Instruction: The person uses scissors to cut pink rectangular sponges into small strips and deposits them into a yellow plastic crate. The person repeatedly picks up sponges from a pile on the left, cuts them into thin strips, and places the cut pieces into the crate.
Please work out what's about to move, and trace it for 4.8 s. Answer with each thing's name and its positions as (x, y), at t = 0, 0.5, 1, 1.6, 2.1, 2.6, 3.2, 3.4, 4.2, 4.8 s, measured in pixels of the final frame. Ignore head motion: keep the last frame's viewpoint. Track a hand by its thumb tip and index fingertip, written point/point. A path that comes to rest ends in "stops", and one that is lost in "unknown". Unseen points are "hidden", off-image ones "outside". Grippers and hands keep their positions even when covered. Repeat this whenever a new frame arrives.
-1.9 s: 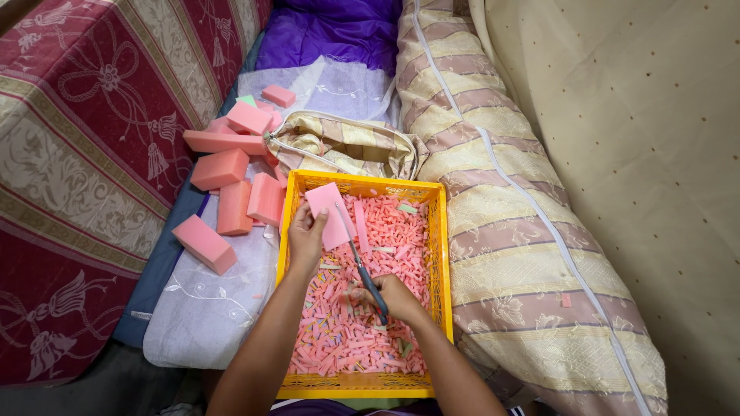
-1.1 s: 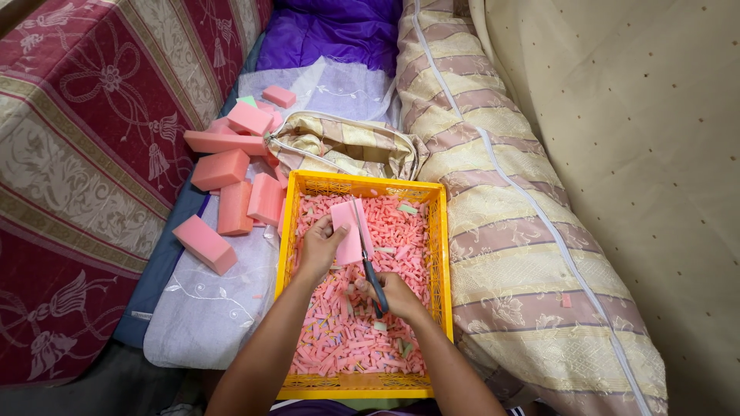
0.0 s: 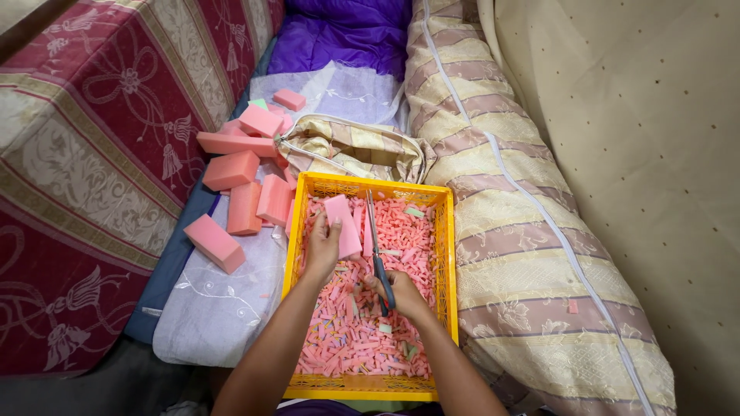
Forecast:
pink sponge piece: (342, 225) (334, 204) (346, 207) (349, 209) (350, 210) (352, 212) (351, 211) (351, 212) (352, 232) (352, 233)
left hand: (339, 222)/(338, 210) (333, 218)/(335, 209) (345, 224)/(344, 218) (345, 225)/(345, 219) (348, 226)/(348, 219) stops

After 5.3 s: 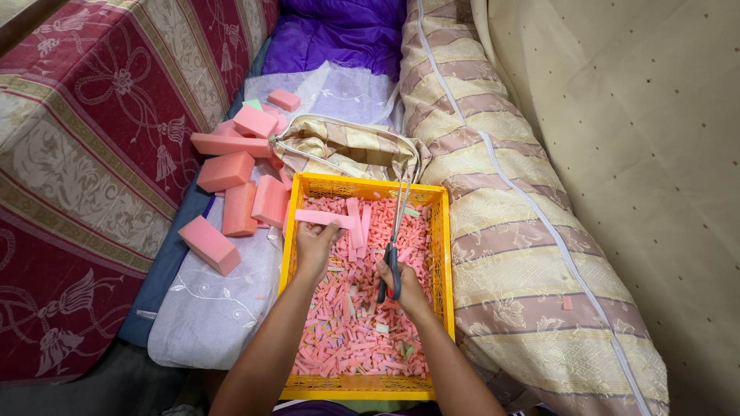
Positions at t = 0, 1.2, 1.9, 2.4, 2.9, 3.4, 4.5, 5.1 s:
blue-handled scissors: (392, 247) (372, 260) stops
pink sponge piece: (325, 218) (334, 227) (335, 226) (337, 228) (335, 227) (337, 227) stops
left hand: (333, 221)/(324, 214) (348, 227)/(350, 222) stops
right hand: (380, 262)/(378, 276) (359, 280)/(363, 287) (362, 279)/(359, 284) (359, 280)/(365, 291) stops

